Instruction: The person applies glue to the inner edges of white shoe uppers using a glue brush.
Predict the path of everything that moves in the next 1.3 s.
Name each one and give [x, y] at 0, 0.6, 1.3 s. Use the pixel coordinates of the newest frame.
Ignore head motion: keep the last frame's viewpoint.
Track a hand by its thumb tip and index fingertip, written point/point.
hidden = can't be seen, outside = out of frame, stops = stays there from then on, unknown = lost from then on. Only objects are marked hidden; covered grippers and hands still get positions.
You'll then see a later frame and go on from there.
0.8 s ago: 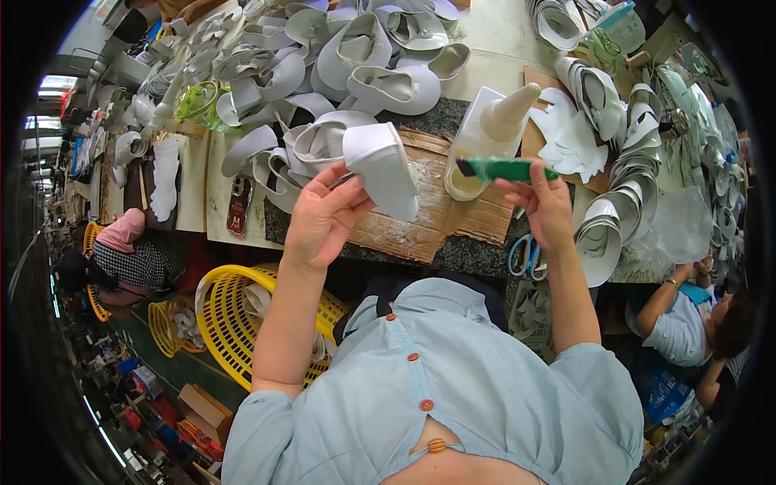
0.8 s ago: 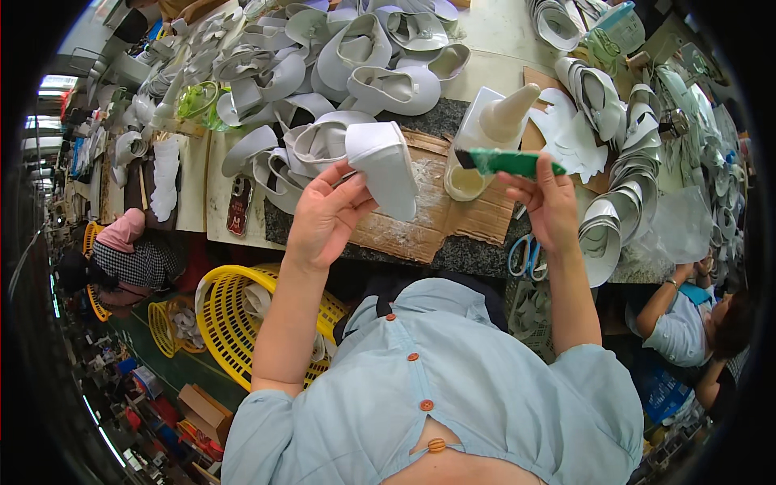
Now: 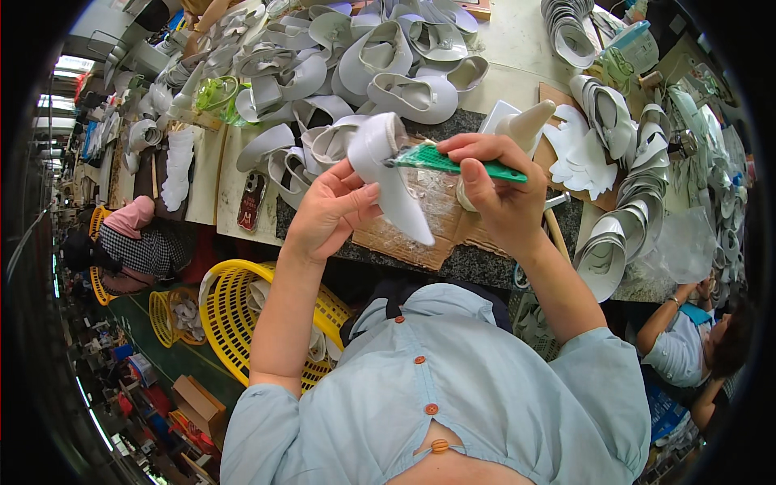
white shoe upper: [388, 173] [371, 191] [373, 163]
green glue brush: [458, 164] [451, 201] [446, 192]
left hand: [376, 189]/[382, 154] [327, 187]/[331, 161] [357, 171]/[354, 146]
right hand: [459, 164]/[459, 157] [453, 211]/[453, 207] [466, 177]/[463, 183]

